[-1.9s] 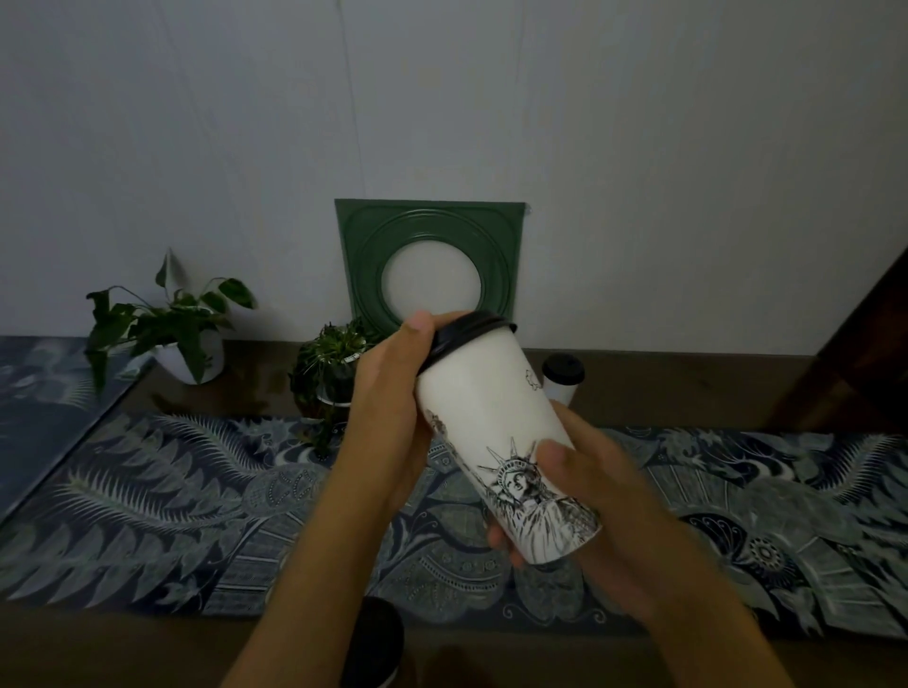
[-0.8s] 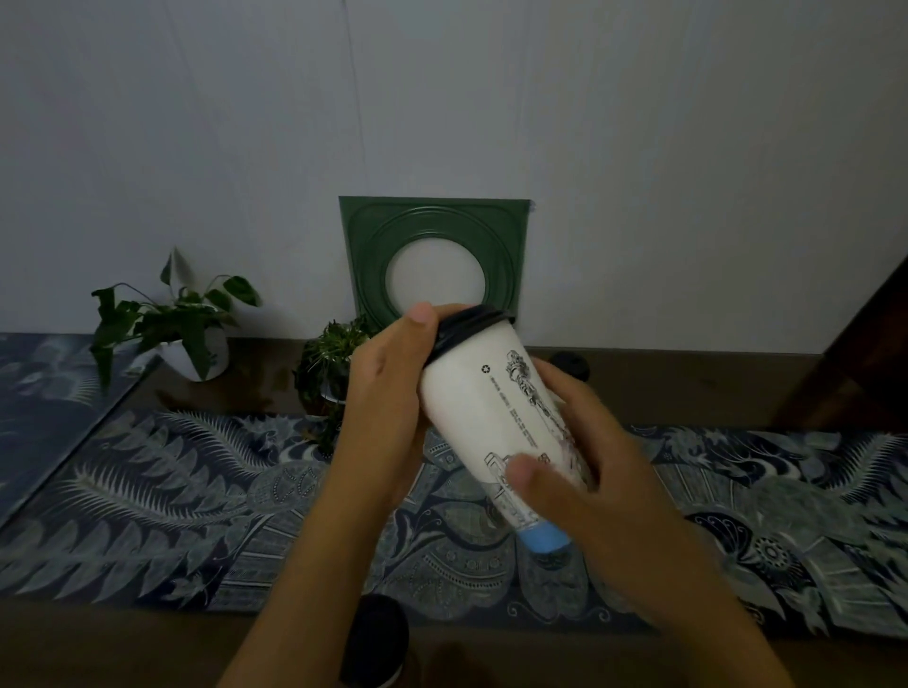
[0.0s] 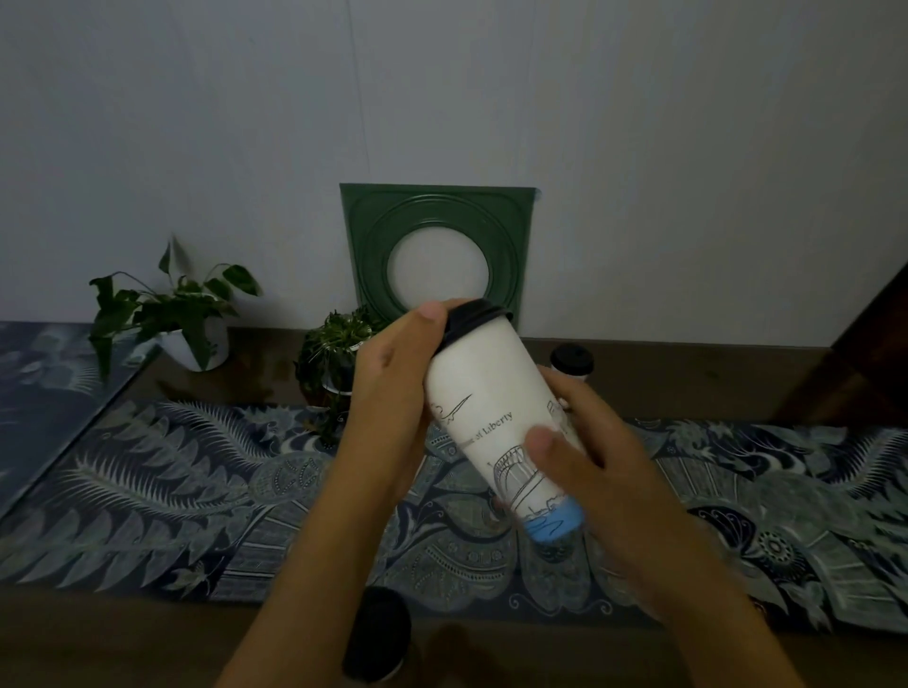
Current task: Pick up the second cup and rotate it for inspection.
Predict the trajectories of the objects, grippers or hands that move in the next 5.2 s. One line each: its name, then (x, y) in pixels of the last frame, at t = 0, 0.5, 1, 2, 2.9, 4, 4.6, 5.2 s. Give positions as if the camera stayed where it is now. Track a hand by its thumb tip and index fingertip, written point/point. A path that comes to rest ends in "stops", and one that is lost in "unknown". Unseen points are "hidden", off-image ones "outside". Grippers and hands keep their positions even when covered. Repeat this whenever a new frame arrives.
white printed paper cup with black lid: (502, 420) (499, 416) (498, 411) (557, 380) (564, 345) (583, 340) (578, 343) (577, 345)
left hand: (449, 295)/(485, 307) (434, 301)/(477, 308) (439, 310)/(481, 315) (446, 345)/(510, 359) (458, 351)/(494, 338) (465, 360)/(519, 350) (471, 355)/(565, 371) (466, 358)/(566, 368)
right hand: (519, 436)/(514, 372) (507, 459)/(513, 362) (503, 452)/(519, 362) (587, 355)/(622, 293) (586, 273)/(610, 255) (590, 275)/(608, 243) (583, 274)/(600, 247) (599, 270)/(599, 230)

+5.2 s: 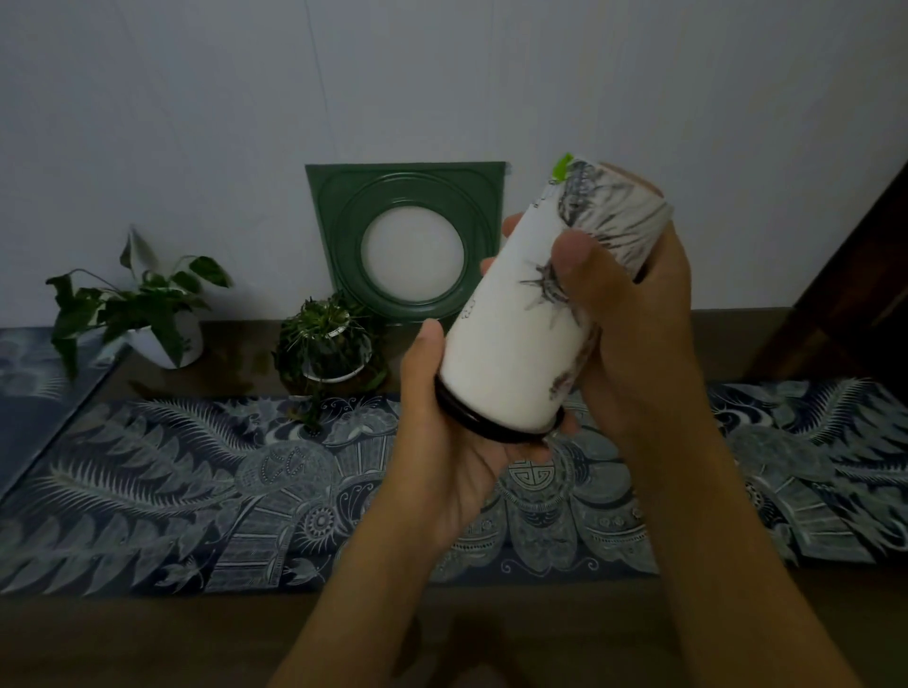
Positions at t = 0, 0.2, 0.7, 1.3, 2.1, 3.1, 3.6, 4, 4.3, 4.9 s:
white printed paper cup with black lid: (546, 302) (548, 308) (561, 300) (551, 320) (570, 320) (509, 356) (508, 370) (508, 382) (524, 414) (519, 557)
left hand: (440, 323)/(539, 329) (460, 319)/(573, 351) (511, 339)/(490, 306) (461, 321)/(564, 349) (466, 329)/(528, 338) (492, 361)/(469, 343) (459, 350)/(476, 344) (455, 369)/(496, 349) (486, 406)/(501, 385) (491, 545)/(499, 538)
right hand: (560, 218)/(563, 189) (556, 234)/(546, 211) (558, 234)/(599, 201) (557, 257)/(568, 194) (586, 242)/(609, 194) (530, 326)/(536, 276) (481, 392)/(521, 315) (541, 373)/(537, 331) (559, 406)/(538, 381) (548, 546)/(533, 537)

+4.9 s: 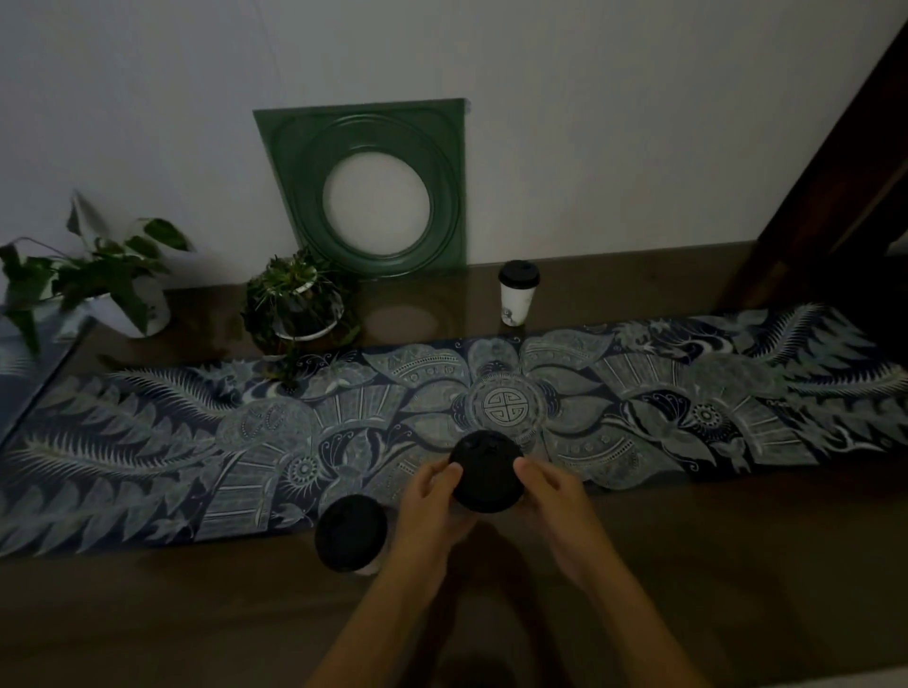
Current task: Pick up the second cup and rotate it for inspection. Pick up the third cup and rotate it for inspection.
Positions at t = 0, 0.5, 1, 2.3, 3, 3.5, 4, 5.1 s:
white printed paper cup with black lid: (487, 474) (485, 519) (486, 523) hidden hidden hidden hidden (511, 484)
white printed paper cup with black lid: (518, 292) (518, 292) (518, 292) (518, 292) (518, 292) (520, 290) (513, 277) (569, 278)
left hand: (460, 465)/(467, 459) (460, 510)/(466, 509) (460, 522)/(462, 516) (512, 305)/(493, 262) (534, 267)/(522, 234) (528, 276)/(514, 261) (507, 243)/(500, 234) (511, 206)/(545, 209)
right hand: (513, 461)/(500, 457) (505, 504)/(497, 503) (507, 513)/(501, 509) (537, 306)/(571, 268) (505, 303)/(526, 275) (498, 303)/(513, 289) (506, 302)/(521, 263) (564, 317)/(575, 233)

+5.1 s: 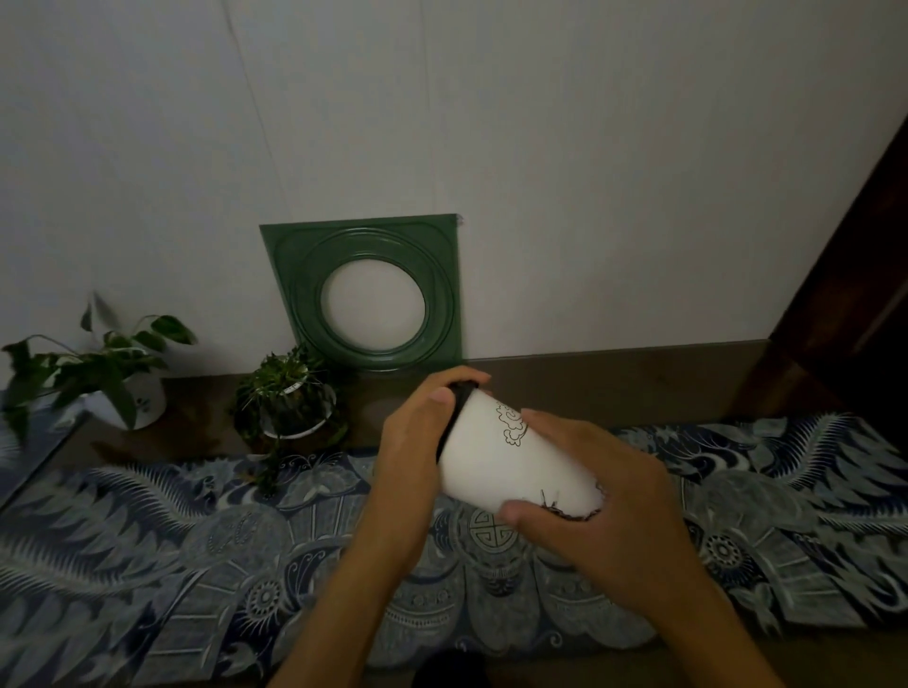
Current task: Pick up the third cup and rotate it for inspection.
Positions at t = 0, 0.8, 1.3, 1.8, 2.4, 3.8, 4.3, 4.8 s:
white printed paper cup with black lid: (514, 458) (526, 480) (548, 497) (556, 476) (572, 476) (593, 505) (600, 443) (641, 385)
left hand: (446, 384)/(489, 379) (469, 386)/(512, 386) (491, 377)/(524, 354) (534, 357)/(570, 352) (516, 322)/(566, 325) (530, 326)/(576, 308) (483, 329)/(527, 295) (531, 379)/(615, 407)
right hand: (502, 514)/(520, 409) (504, 549)/(529, 407) (546, 516)/(519, 447) (505, 544)/(573, 383) (568, 467)/(551, 402) (627, 542)/(568, 417) (709, 480)/(618, 372) (687, 333)/(669, 252)

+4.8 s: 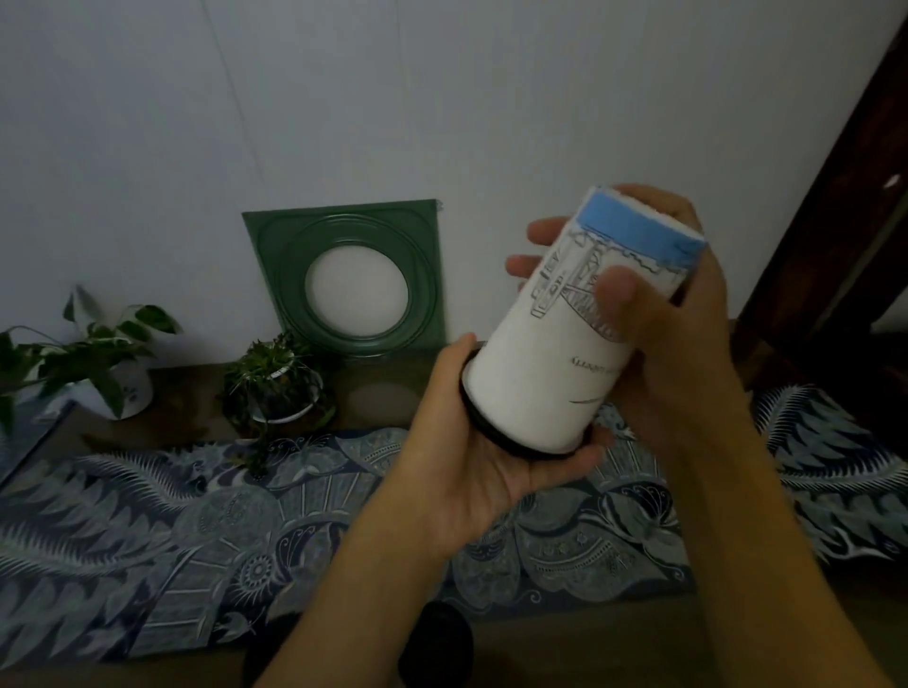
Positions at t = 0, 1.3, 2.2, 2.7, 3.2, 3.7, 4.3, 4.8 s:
white printed paper cup with black lid: (579, 323) (562, 325) (578, 338) (586, 337) (581, 328) (561, 361) (562, 372) (567, 386)
left hand: (490, 329)/(567, 356) (448, 348)/(547, 351) (469, 351)/(581, 368) (466, 351)/(564, 361) (453, 348)/(521, 346) (475, 362)/(586, 399) (473, 378)/(571, 407) (475, 388)/(522, 375)
right hand: (596, 261)/(599, 207) (581, 249)/(551, 227) (601, 283)/(562, 239) (615, 312)/(568, 238) (565, 304)/(601, 237) (570, 327)/(541, 269) (572, 338)/(560, 284) (600, 327)/(597, 294)

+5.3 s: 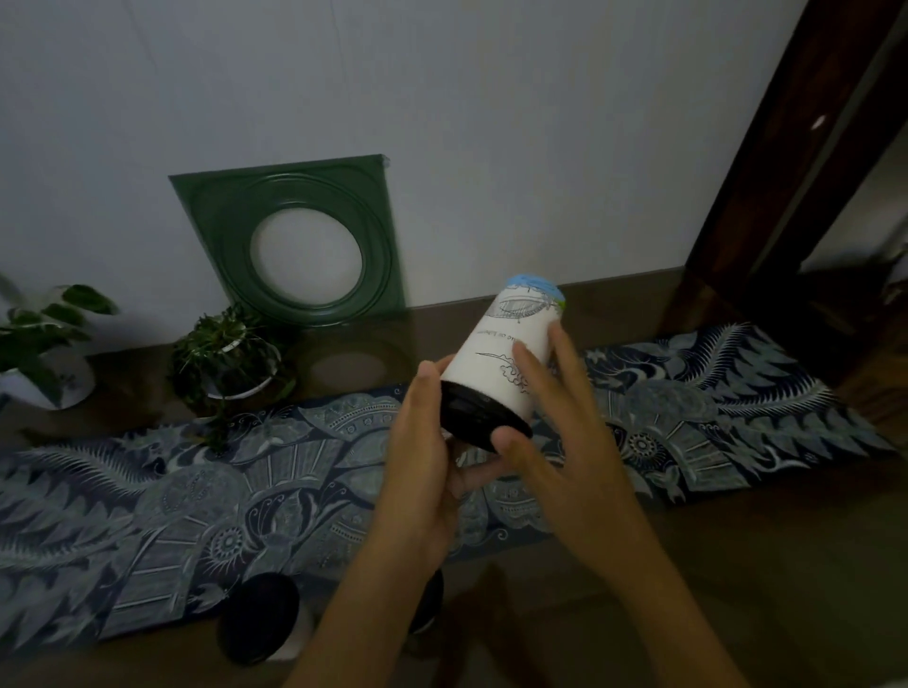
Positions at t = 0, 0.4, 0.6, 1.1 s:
white printed paper cup with black lid: (502, 365) (542, 457) (542, 496) (540, 554)
left hand: (431, 366)/(474, 358) (497, 456)/(511, 436) (513, 498)/(517, 478) (511, 547)/(516, 539)
right hand: (492, 427)/(517, 342) (589, 443)/(563, 421) (582, 477)/(560, 470) (568, 532)/(555, 537)

